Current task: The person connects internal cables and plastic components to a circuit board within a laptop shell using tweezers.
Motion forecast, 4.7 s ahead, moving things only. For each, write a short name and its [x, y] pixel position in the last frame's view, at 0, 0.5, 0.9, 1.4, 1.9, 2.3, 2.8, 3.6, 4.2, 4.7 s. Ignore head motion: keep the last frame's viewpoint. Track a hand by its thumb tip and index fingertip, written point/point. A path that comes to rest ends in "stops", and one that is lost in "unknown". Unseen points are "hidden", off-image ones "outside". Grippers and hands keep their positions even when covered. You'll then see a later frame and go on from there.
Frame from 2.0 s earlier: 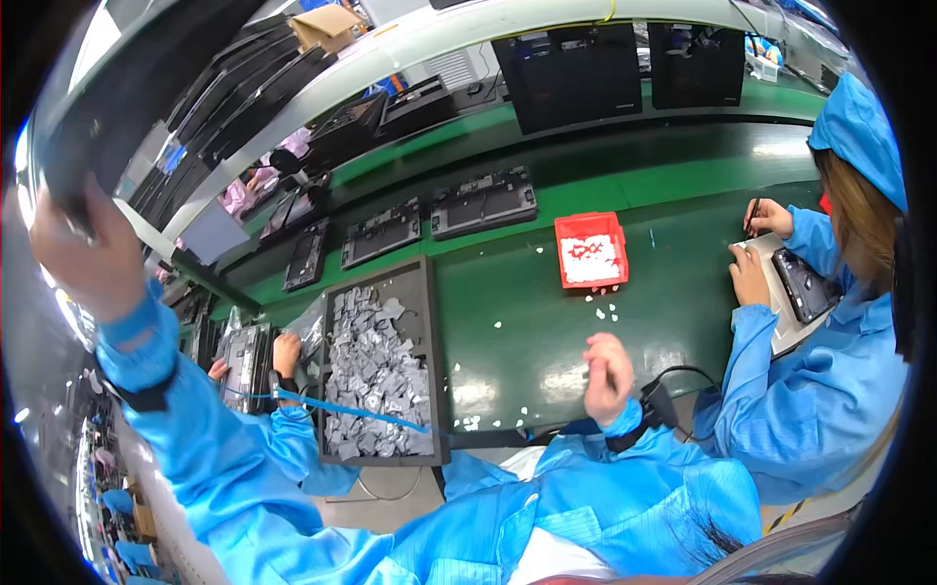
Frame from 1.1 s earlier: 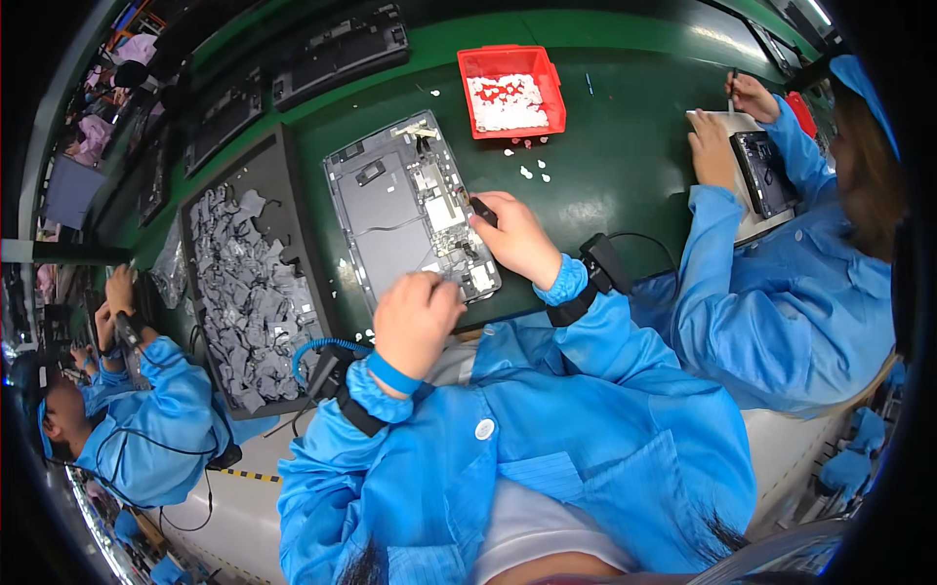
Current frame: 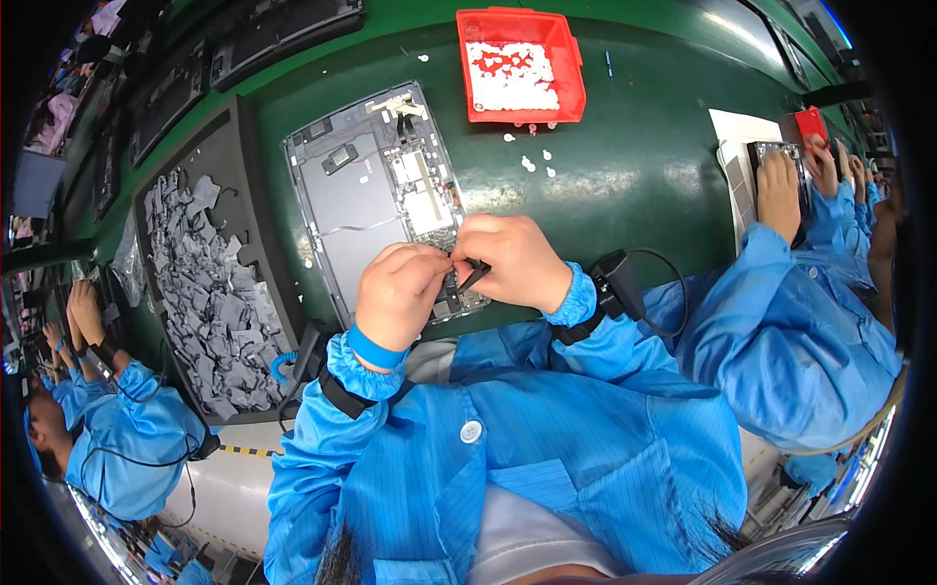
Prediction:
black tweezers: [473, 275] [514, 75] [532, 251] [512, 280] [508, 288] [507, 298] [509, 309] [538, 280] [471, 190] [472, 191]
gray plastic plate with cable: hidden hidden hidden hidden hidden hidden hidden hidden [157, 183] [362, 91]
left hand: [441, 269]/[443, 264] [436, 273]/[446, 262] [429, 275]/[434, 267] [434, 286]/[437, 276] [451, 307]/[450, 292] [450, 304]/[452, 286] [452, 316]/[453, 307] [172, 211]/[177, 189] [161, 186]/[154, 187] [369, 90]/[366, 73]
right hand: [463, 273]/[467, 264] [524, 72]/[534, 67] [487, 262]/[497, 240] [475, 286]/[494, 272] [472, 286]/[492, 278] [472, 293]/[491, 282] [473, 303]/[494, 296] [504, 282]/[538, 268] [441, 190]/[466, 176] [443, 185]/[465, 177]

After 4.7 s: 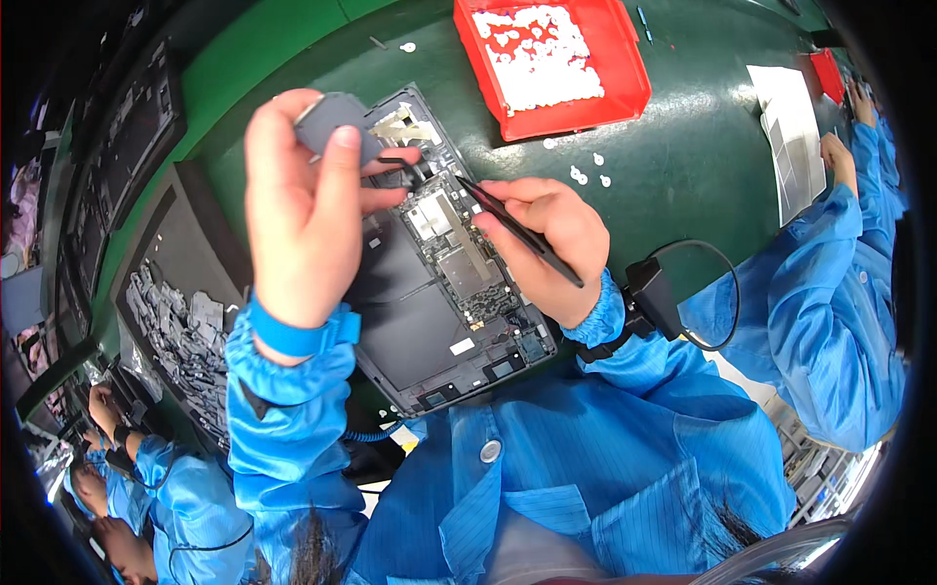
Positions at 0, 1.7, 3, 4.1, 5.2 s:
gray laptop shell with circuit board: [432, 263] [432, 263] [424, 289] [134, 117] [134, 117]
gray laptop shell with circuit board and black cable: hidden hidden hidden [224, 30] [367, 191]
black tweezers: [520, 231] [549, 208] hidden [546, 337] [627, 365]
gray plastic plate with cable: [337, 126] [388, 134] hidden hidden hidden
left hand: [348, 125]/[335, 95] [398, 139]/[378, 117] [338, 131]/[319, 138] outside [240, 133]/[258, 144]
right hand: [479, 223]/[510, 217] [496, 198]/[526, 206] [484, 376]/[468, 350] [511, 367]/[520, 348] [592, 379]/[606, 353]

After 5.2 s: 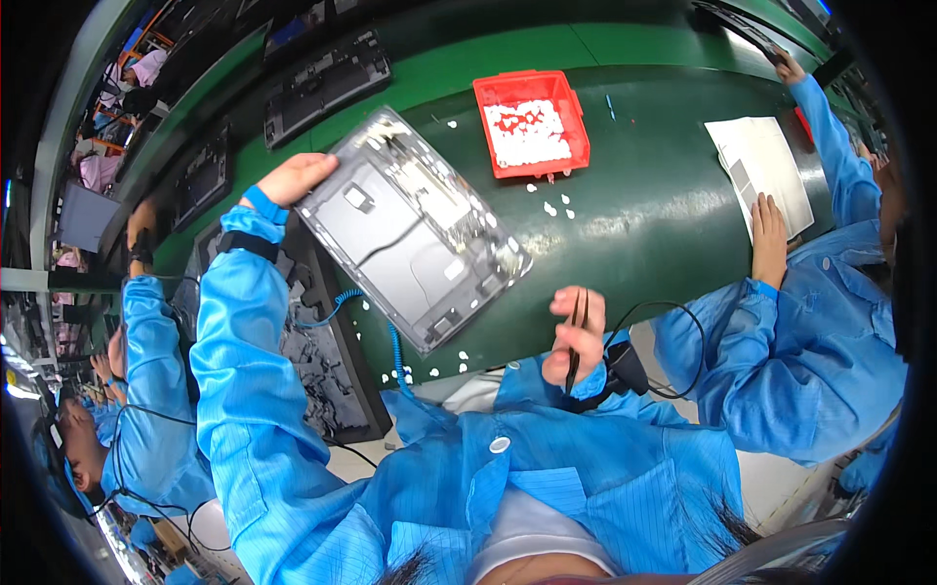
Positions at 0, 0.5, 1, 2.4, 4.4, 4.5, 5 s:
gray laptop shell with circuit board and black cable: [410, 227] [431, 244] [425, 235] stops
black tweezers: [577, 339] [545, 276] [509, 286] [540, 257] [536, 295] [535, 298] [555, 288]
left hand: [336, 158]/[343, 172] [478, 260]/[486, 243] [479, 270]/[481, 263] [472, 278]/[476, 266] [483, 315]/[484, 304] stops
right hand: [548, 351]/[557, 325] [536, 268]/[530, 253] [501, 271]/[499, 260] [516, 271]/[519, 251] [516, 291]/[527, 285] [514, 293]/[523, 286] [529, 285]/[547, 276]

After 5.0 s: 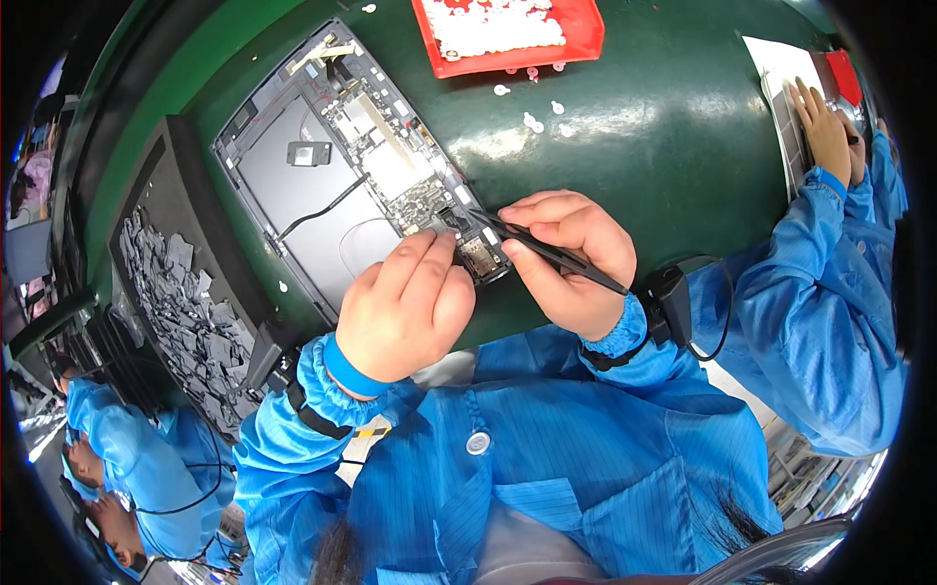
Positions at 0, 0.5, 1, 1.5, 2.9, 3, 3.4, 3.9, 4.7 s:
black tweezers: [549, 252] [548, 253] [521, 276] [540, 268] [446, 139] [442, 142] [431, 155] [440, 137] [476, 119]
gray plastic plate with cable: hidden hidden hidden hidden [283, 121] [263, 143] [308, 145] [304, 91] [303, 89]
left hand: [443, 287]/[446, 271] [442, 288]/[445, 267] [441, 291]/[440, 280] [468, 287]/[463, 272] [264, 133]/[268, 113] [328, 162]/[327, 144] [320, 169]/[289, 135] [296, 79]/[300, 71] [295, 74]/[309, 71]
right hand: [508, 244]/[538, 235] [503, 247]/[536, 239] [487, 267]/[504, 260] [501, 250]/[525, 252] [409, 138]/[420, 113] [407, 143]/[418, 118] [400, 156]/[411, 127] [403, 141]/[418, 117] [431, 120]/[452, 107]

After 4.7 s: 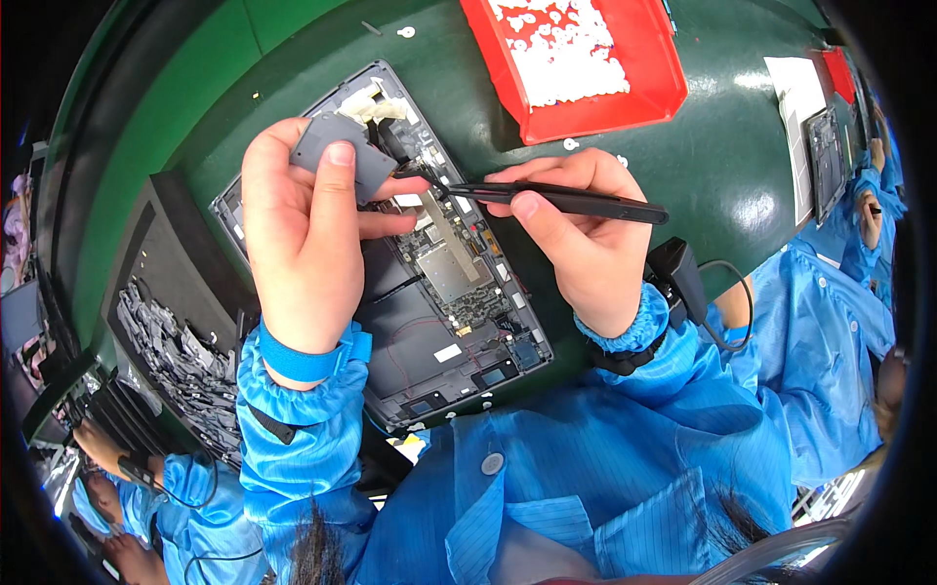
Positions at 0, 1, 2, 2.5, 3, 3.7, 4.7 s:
gray laptop shell with circuit board and black cable: [395, 256] [395, 256] [395, 256] [395, 256] [395, 256] [395, 256] [392, 282]
black tweezers: [564, 202] [551, 205] [542, 202] [541, 198] [514, 228] [510, 243] hidden
gray plastic plate with cable: [344, 154] [344, 156] [349, 130] [349, 128] [353, 129] [367, 127] hidden
left hand: [335, 137]/[344, 125] [339, 139]/[347, 127] [350, 132]/[327, 114] [350, 131]/[325, 113] [358, 131]/[328, 111] [396, 165]/[333, 106] [252, 149]/[244, 159]
right hand: [514, 199]/[534, 183] [502, 204]/[517, 195] [479, 191]/[505, 184] [479, 187]/[512, 185] [464, 207]/[500, 203] [468, 217]/[499, 218] [489, 345]/[468, 332]

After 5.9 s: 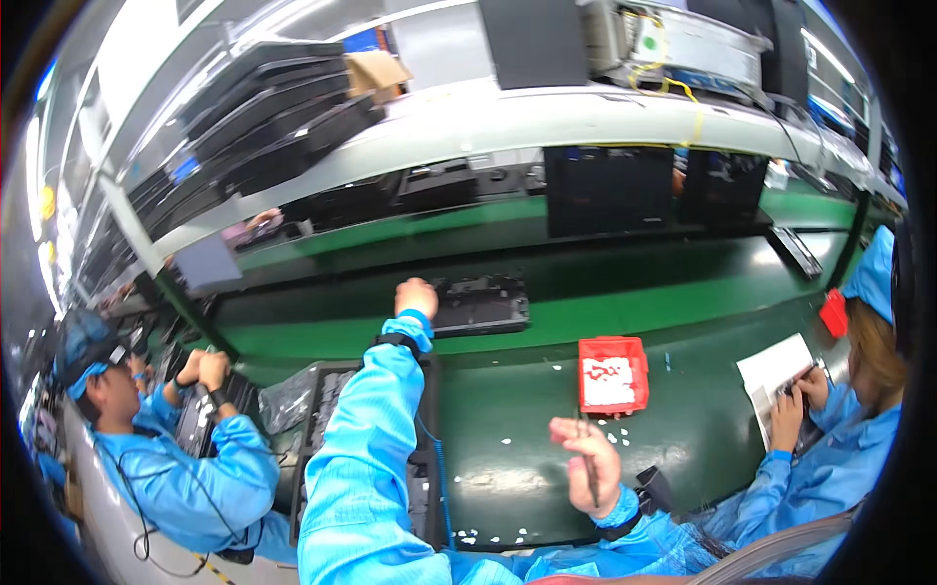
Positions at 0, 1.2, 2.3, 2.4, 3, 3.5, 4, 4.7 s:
gray laptop shell with circuit board and black cable: [471, 304] [425, 323] stops
stack of laptop shells: [263, 80] [262, 71] [265, 41] [269, 31] [459, 390] [508, 443] stops
black tweezers: [590, 471] hidden hidden hidden [696, 483] [585, 495] [635, 483] [610, 442]
left hand: [427, 284]/[424, 285] [194, 97]/[205, 108] [168, 54]/[185, 54] [169, 43]/[190, 43] [278, 460]/[278, 391] [459, 504]/[454, 482] [535, 489]/[548, 476] [366, 426]/[367, 415]
right hand: [568, 457]/[564, 444] [291, 23]/[313, 25] outside outside [633, 460]/[636, 427] [570, 492]/[573, 482] [627, 474]/[621, 461] [594, 440]/[593, 428]

